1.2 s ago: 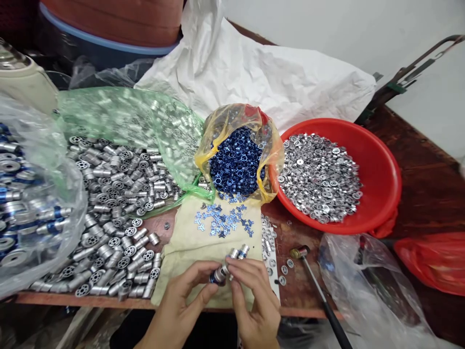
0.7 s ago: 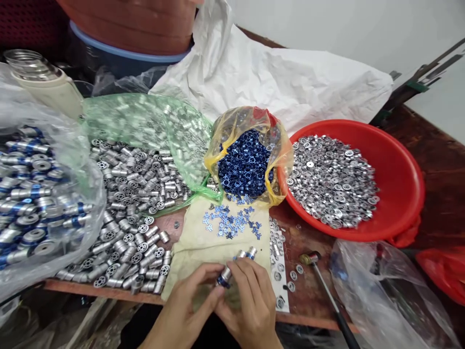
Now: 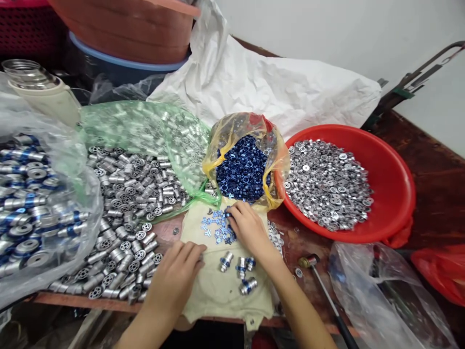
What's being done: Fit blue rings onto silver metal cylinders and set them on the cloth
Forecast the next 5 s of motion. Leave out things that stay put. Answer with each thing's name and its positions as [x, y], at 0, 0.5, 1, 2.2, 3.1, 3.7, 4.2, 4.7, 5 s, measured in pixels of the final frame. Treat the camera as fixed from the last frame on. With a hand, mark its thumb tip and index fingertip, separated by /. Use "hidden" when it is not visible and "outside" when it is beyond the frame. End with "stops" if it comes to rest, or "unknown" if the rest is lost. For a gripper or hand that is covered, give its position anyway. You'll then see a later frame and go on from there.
silver metal cylinder: hidden [198, 259] [195, 263] [228, 271] [220, 281] [224, 301] [226, 284] [228, 280] [224, 281]
blue ring: hidden [211, 253] [211, 258] [227, 274] [219, 280] [223, 305] [227, 288] [230, 286] [226, 286]
left hand: [195, 256]/[201, 247] [200, 264]/[204, 256] [193, 261]/[196, 248] [222, 271]/[225, 265] [214, 281]/[219, 277] [231, 303]/[230, 304] [232, 287]/[231, 282] [234, 282]/[235, 280] [231, 279]/[232, 280]
right hand: [231, 215]/[227, 214] [222, 249]/[215, 251] [211, 263]/[209, 262] [254, 277]/[249, 258] [232, 291]/[229, 273] [238, 312]/[240, 287] [282, 267]/[281, 265] [283, 274]/[278, 266] [290, 269]/[286, 262]

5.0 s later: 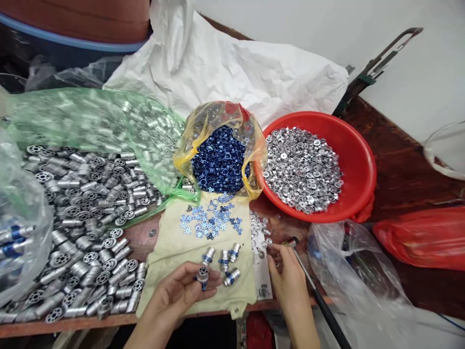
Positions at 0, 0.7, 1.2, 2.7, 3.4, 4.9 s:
silver metal cylinder: [203, 276] [202, 277] [195, 276] [190, 263] stops
silver metal cylinder: hidden hidden hidden hidden [186, 272] [201, 276]
blue ring: [203, 282] [201, 283] [189, 279] [185, 265] stops
blue ring: hidden hidden hidden hidden [192, 272] [201, 276]
left hand: [206, 275]/[211, 274] [205, 275]/[209, 271] [200, 281]/[205, 271] [158, 219]/[159, 210] [188, 276]/[191, 265] [199, 272]/[208, 269]
right hand: [271, 254]/[267, 248] [254, 259]/[250, 250] [220, 277]/[215, 268] [211, 203]/[210, 207] [201, 275]/[193, 263] [221, 278]/[215, 270]

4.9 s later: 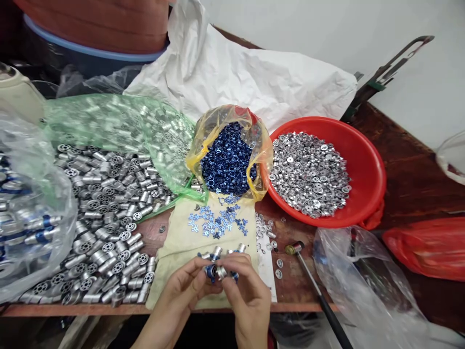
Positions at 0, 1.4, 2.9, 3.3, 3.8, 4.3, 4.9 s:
silver metal cylinder: [210, 271] [209, 281] [209, 274] [194, 259] [203, 259] stops
blue ring: [210, 271] [206, 285] [207, 279] [192, 263] [202, 265] stops
left hand: [208, 268]/[215, 266] [210, 287]/[209, 283] [209, 284]/[211, 271] [195, 274]/[198, 260] [154, 208]/[155, 208] [194, 274]/[197, 245] [197, 281]/[193, 270]
right hand: [229, 276]/[223, 267] [243, 275]/[243, 257] [215, 286]/[211, 259] [217, 235]/[218, 220] [226, 212]/[222, 216] [204, 276]/[197, 267] [279, 282]/[278, 278]

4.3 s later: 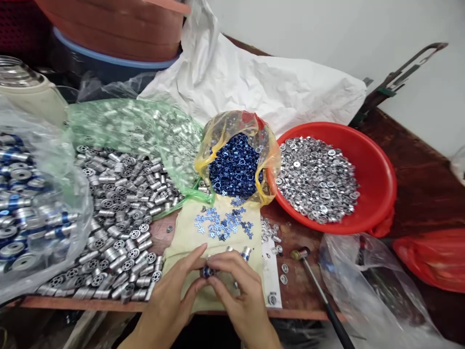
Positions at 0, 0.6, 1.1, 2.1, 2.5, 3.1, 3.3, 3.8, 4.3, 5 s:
silver metal cylinder: [205, 272] [203, 277] [215, 277] [219, 274] [239, 300] [212, 275] [218, 275] [221, 279] [209, 305] [207, 256]
blue ring: [207, 271] [204, 278] [215, 277] [217, 276] [240, 298] [210, 275] [215, 275] [217, 279] [207, 308] [205, 257]
left hand: [200, 275]/[205, 246] [203, 282]/[200, 270] [215, 281]/[216, 275] [219, 281]/[218, 274] [215, 298]/[235, 281] [218, 279]/[218, 267] [222, 279]/[226, 269] [218, 285]/[229, 273] [211, 299]/[210, 271] [160, 201]/[166, 197]
right hand: [211, 277]/[205, 267] [284, 287]/[283, 283] [226, 274]/[226, 269] [228, 285]/[221, 262] [233, 301]/[237, 283] [268, 244]/[265, 241] [256, 262]/[253, 254] [234, 284]/[226, 271] [212, 311]/[210, 284] [225, 209]/[215, 204]

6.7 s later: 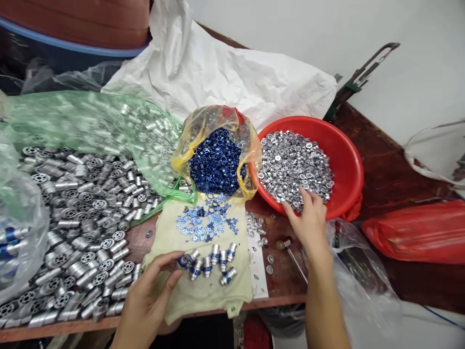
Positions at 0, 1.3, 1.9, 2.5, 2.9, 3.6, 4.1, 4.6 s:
silver metal cylinder: [183, 261] [182, 262] [196, 271] [204, 273] [198, 274] [193, 276] [190, 278] [187, 279]
blue ring: [183, 262] [182, 264] [196, 273] [203, 274] [198, 277] [194, 281] [191, 284] [186, 284]
left hand: [180, 273]/[182, 259] [180, 272]/[179, 257] [193, 279]/[194, 265] [196, 281]/[204, 271] [198, 285]/[195, 276] [209, 313]/[228, 297] [193, 282]/[193, 270] [190, 284]/[192, 271]
right hand: [288, 210]/[295, 199] [259, 245]/[254, 232] [255, 246]/[253, 242] [213, 269]/[215, 273] [204, 293]/[202, 261] [209, 348]/[198, 301] [256, 247]/[251, 245] [256, 240]/[253, 237]

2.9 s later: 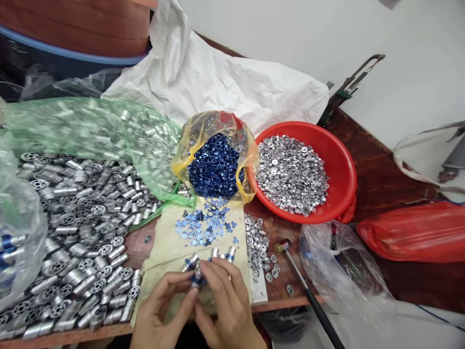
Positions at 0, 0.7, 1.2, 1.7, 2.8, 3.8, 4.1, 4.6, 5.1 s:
silver metal cylinder: [198, 277] [193, 280] [189, 282] [186, 283] [202, 284] [183, 259] stops
blue ring: [197, 280] [193, 285] [190, 288] [185, 288] [195, 287] [178, 261] [178, 261] hidden hidden
blue ring: hidden hidden hidden hidden hidden hidden hidden [190, 276] [179, 275]
left hand: [198, 288]/[195, 279] [209, 316]/[228, 299] [192, 285]/[192, 273] [189, 287]/[191, 275] [197, 292]/[202, 279] [144, 227]/[145, 222] [142, 221]/[144, 222] [182, 277]/[188, 249] [174, 283]/[183, 267]
right hand: [204, 296]/[201, 264] outside/[198, 304] [254, 248]/[250, 247] [254, 242]/[251, 238] [206, 290]/[207, 278] [211, 211]/[209, 215] [215, 217]/[212, 212] [195, 278]/[187, 269] [242, 247]/[240, 237]

